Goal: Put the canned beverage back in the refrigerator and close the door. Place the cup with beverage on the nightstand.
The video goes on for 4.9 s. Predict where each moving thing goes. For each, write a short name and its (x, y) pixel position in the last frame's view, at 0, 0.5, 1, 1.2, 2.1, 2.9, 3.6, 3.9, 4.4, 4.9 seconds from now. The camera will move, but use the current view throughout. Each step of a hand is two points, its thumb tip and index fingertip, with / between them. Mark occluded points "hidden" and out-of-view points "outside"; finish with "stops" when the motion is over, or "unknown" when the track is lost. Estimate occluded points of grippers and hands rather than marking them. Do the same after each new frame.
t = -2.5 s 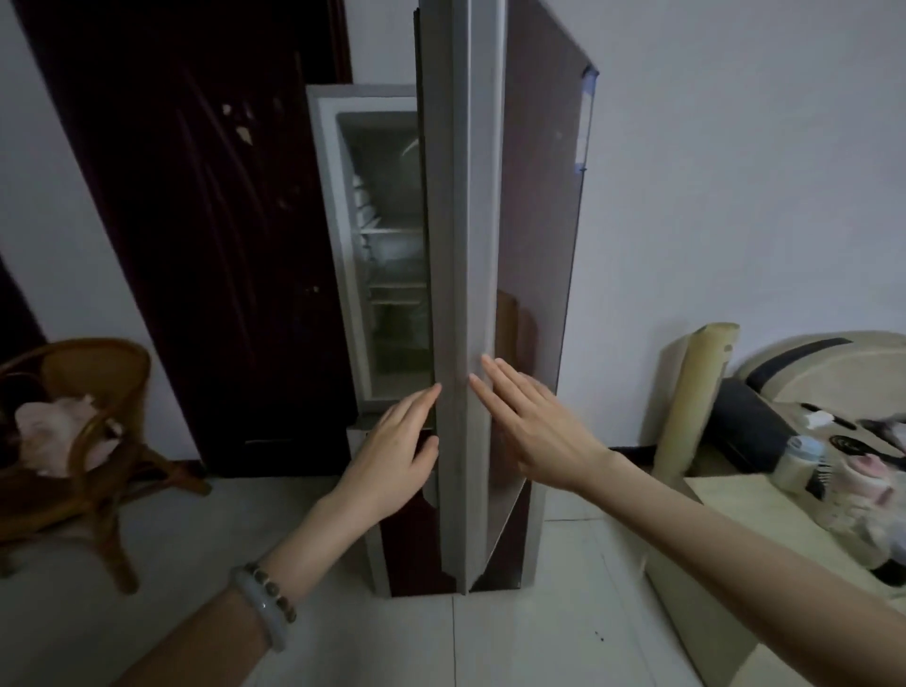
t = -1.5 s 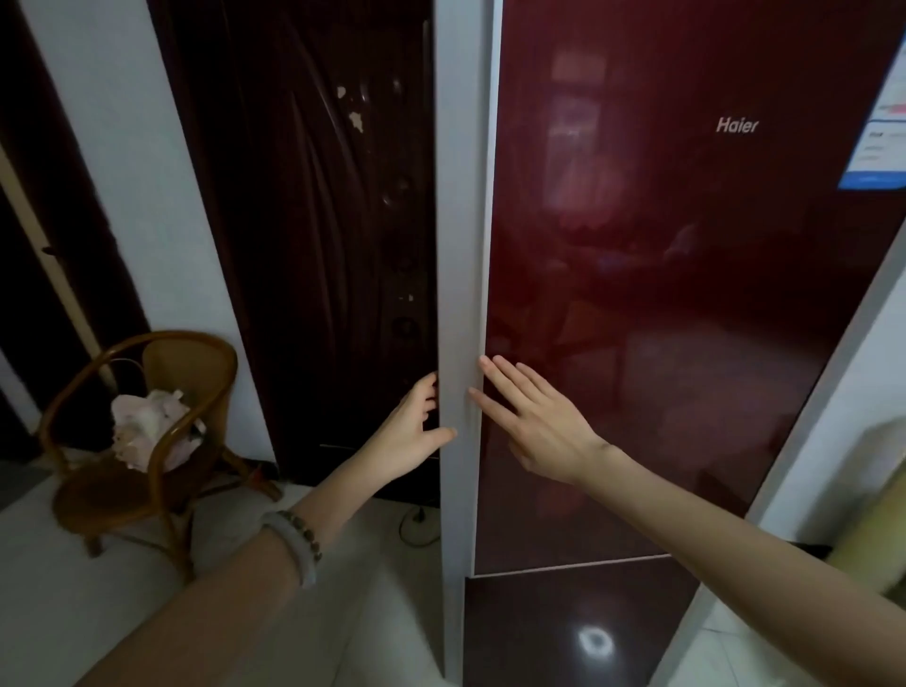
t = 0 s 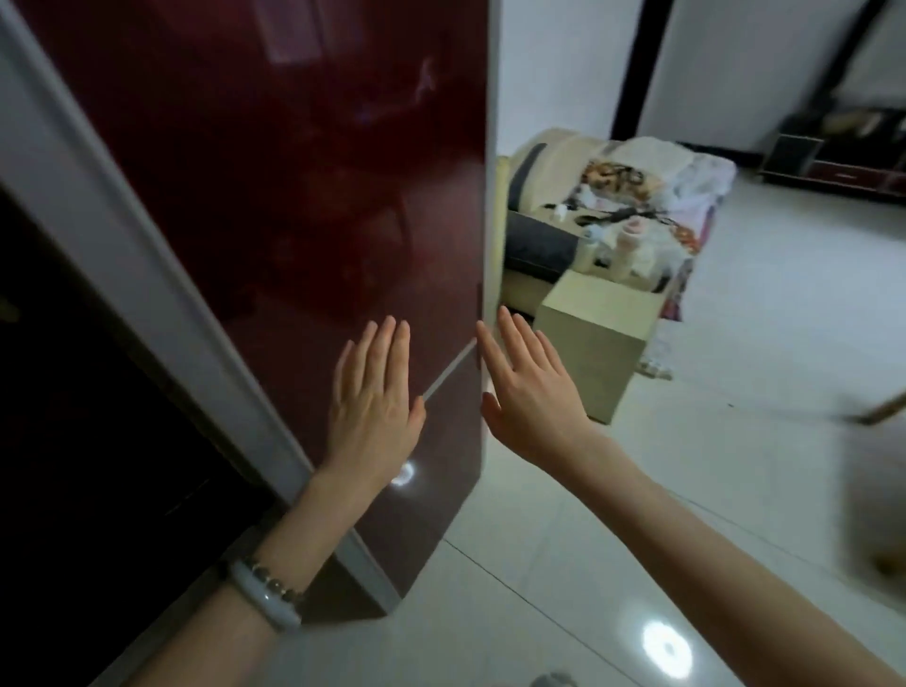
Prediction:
left hand: (417, 406)/(395, 324) (736, 448)/(761, 369) outside outside outside outside outside outside outside outside
right hand: (485, 393)/(480, 316) (855, 495)/(893, 425) outside outside outside outside outside outside outside outside

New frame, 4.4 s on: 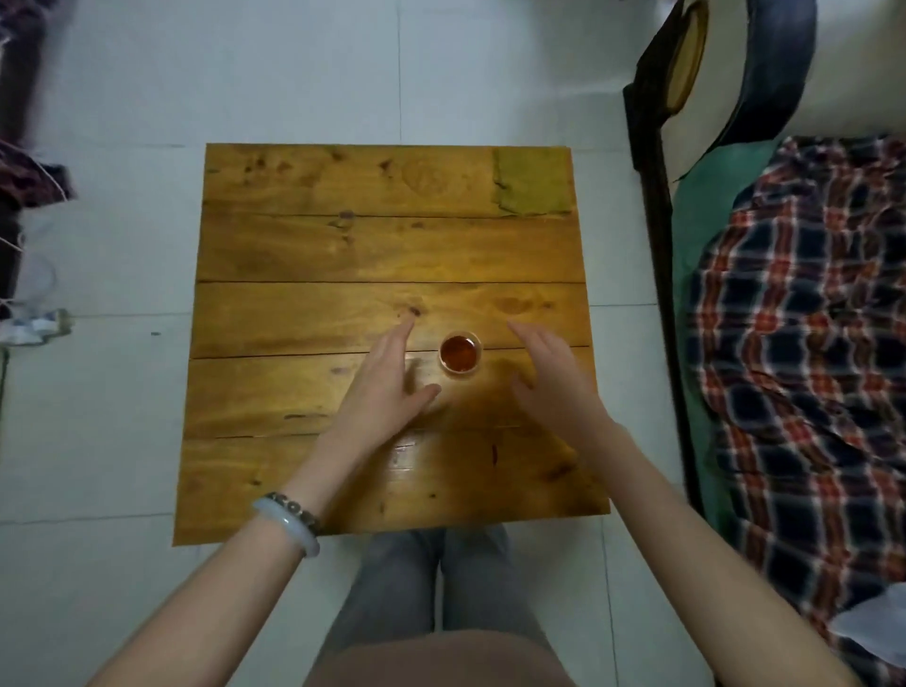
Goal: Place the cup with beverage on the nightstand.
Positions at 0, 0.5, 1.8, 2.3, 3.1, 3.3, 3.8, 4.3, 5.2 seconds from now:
clear plastic cup of amber drink: (459, 354) (459, 356) (108, 534) outside hidden hidden hidden hidden outside
left hand: (440, 385)/(412, 312) (462, 385)/(441, 337) (151, 567)/(54, 549) outside unknown
right hand: (517, 371)/(512, 317) (487, 375)/(485, 338) (170, 534)/(82, 512) outside unknown

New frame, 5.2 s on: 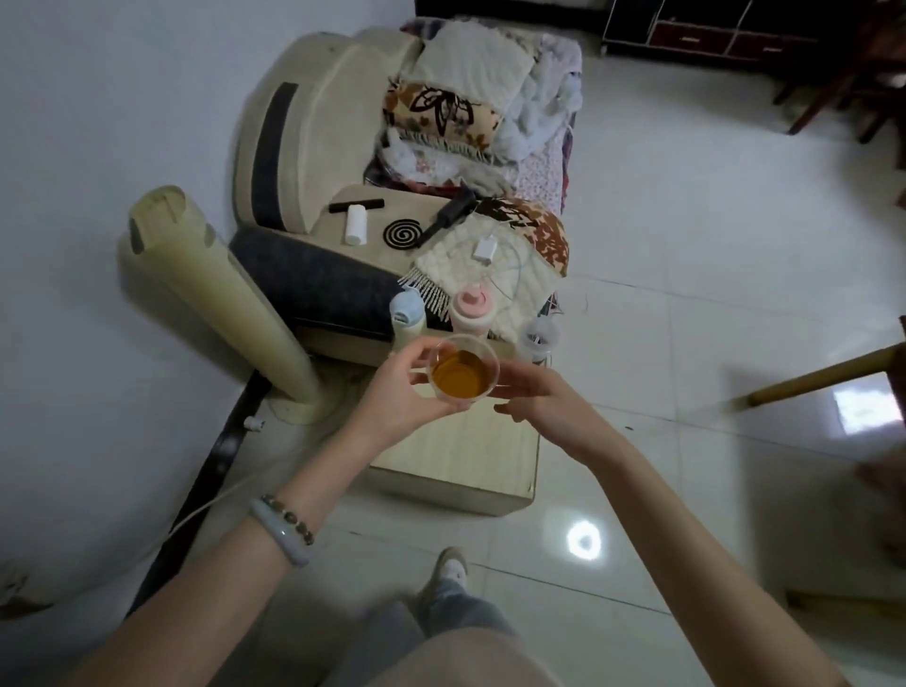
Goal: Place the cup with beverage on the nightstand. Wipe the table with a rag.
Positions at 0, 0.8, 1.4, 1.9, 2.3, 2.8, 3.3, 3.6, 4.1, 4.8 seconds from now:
clear plastic cup of amber drink: (462, 371) (465, 395) (461, 404) (460, 406) (469, 401) (469, 401) (469, 401) hidden hidden hidden
left hand: (474, 403)/(456, 344) (469, 415)/(462, 377) (467, 418)/(458, 389) (460, 423)/(453, 388) (468, 407)/(482, 353) (531, 410)/(575, 345) (703, 627)/(829, 602) outside outside outside
right hand: (517, 415)/(472, 367) (488, 414)/(474, 388) (476, 417)/(467, 400) (477, 418)/(469, 400) (504, 408)/(510, 373) (601, 440)/(644, 391) outside outside outside outside

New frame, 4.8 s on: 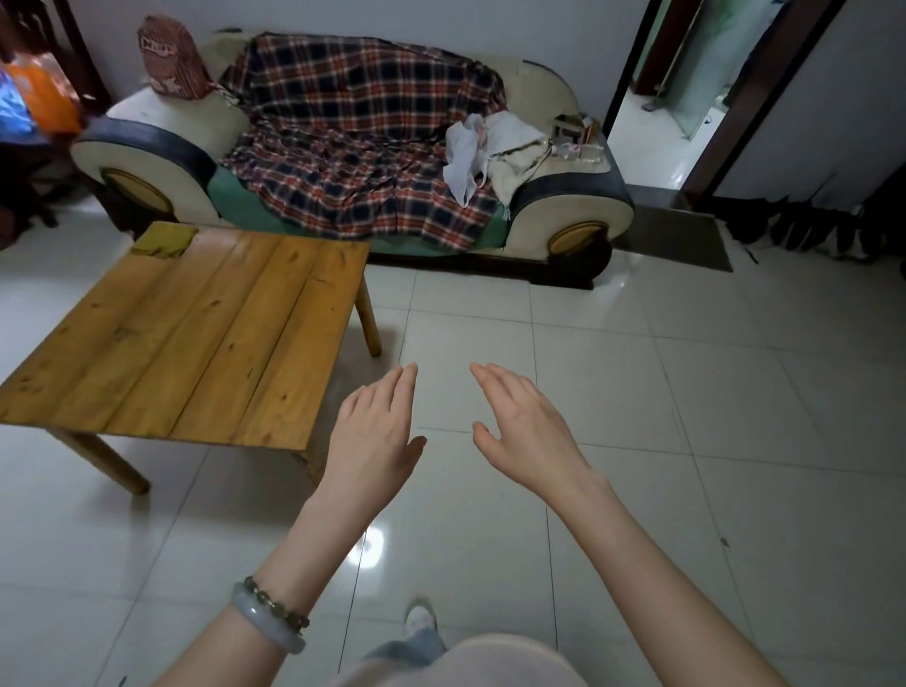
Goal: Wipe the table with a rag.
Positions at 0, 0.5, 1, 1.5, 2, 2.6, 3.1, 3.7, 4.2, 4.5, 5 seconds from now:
yellow-green rag: (164, 239) (164, 239) (164, 239) (164, 239) (164, 239) (164, 239) (162, 237) (169, 239) (227, 243) (258, 255) (258, 303)
left hand: (417, 455)/(404, 378) (402, 303)/(388, 248) (381, 229)/(355, 191) (300, 205)/(262, 177) (218, 192)/(172, 169) (187, 233)/(146, 230) (218, 277)/(169, 282) (230, 288)/(180, 290) (260, 295)/(215, 301) (296, 303)/(243, 313) (300, 309)/(245, 325)
right hand: (479, 419)/(476, 359) (441, 269)/(437, 231) (400, 184)/(386, 159) (308, 170)/(286, 151) (215, 156)/(186, 138) (168, 198)/(145, 191) (161, 252)/(142, 242) (163, 241)/(155, 248) (223, 243)/(216, 251) (255, 259)/(243, 267) (271, 310)/(254, 318)

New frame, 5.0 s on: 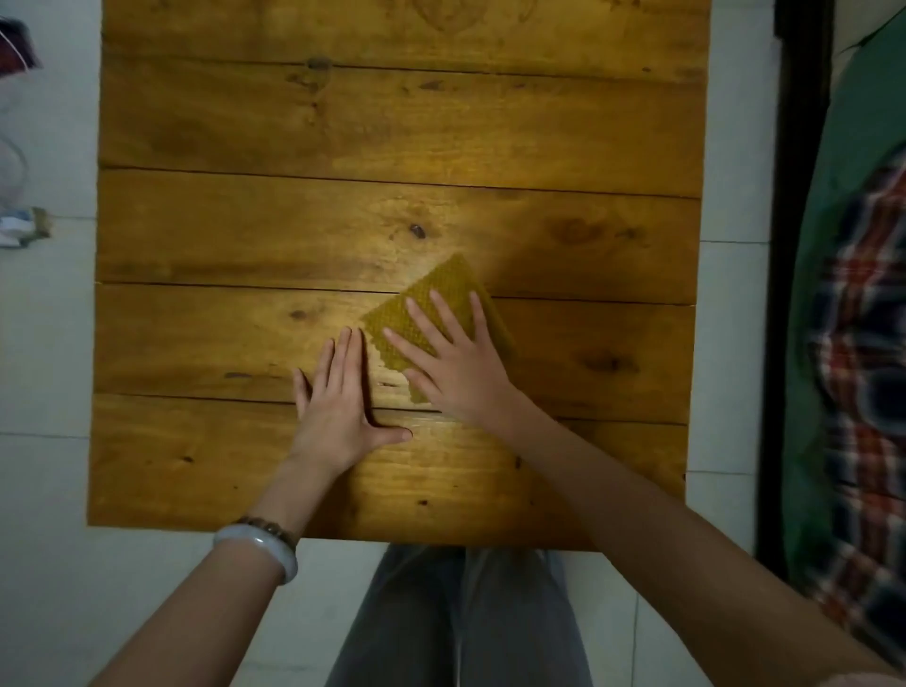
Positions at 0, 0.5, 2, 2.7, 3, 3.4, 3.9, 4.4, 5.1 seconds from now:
yellow-green rag: (437, 326) (435, 274) (417, 264) (527, 318) (451, 218) (586, 337) (442, 185) (571, 250) (439, 375)
left hand: (414, 436)/(352, 330) (415, 434)/(349, 328) (411, 422)/(341, 328) (442, 401)/(367, 303) (444, 400)/(372, 303) (444, 399)/(369, 303) (445, 398)/(368, 302) (444, 398)/(366, 302) (408, 451)/(331, 348)
right hand: (405, 371)/(393, 332) (392, 298)/(392, 250) (380, 297)/(373, 251) (488, 355)/(483, 302) (411, 251)/(409, 206) (547, 373)/(539, 317) (403, 218)/(398, 172) (521, 271)/(524, 222) (413, 424)/(394, 374)

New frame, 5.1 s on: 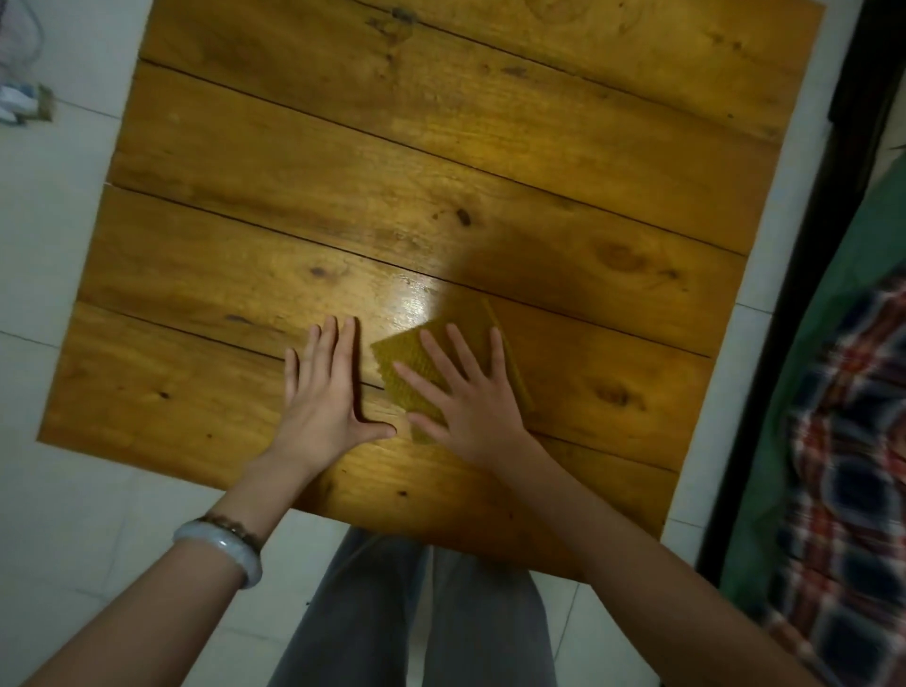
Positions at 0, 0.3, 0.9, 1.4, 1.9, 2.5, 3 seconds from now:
yellow-green rag: (450, 368) (548, 364) (558, 347) (603, 293) (718, 105) (738, 53) (762, 25)
left hand: (399, 437)/(345, 315) (403, 436)/(357, 316) (522, 324)/(490, 301) (547, 274)/(538, 290) (665, 74)/(653, 82) (696, 16)/(678, 13) (569, 63)/(545, 57)
right hand: (410, 412)/(402, 357) (486, 376)/(512, 325) (608, 335)/(619, 327) (650, 282)/(648, 278) (768, 97)/(765, 100) (786, 47)/(784, 48) (709, 121)/(701, 109)

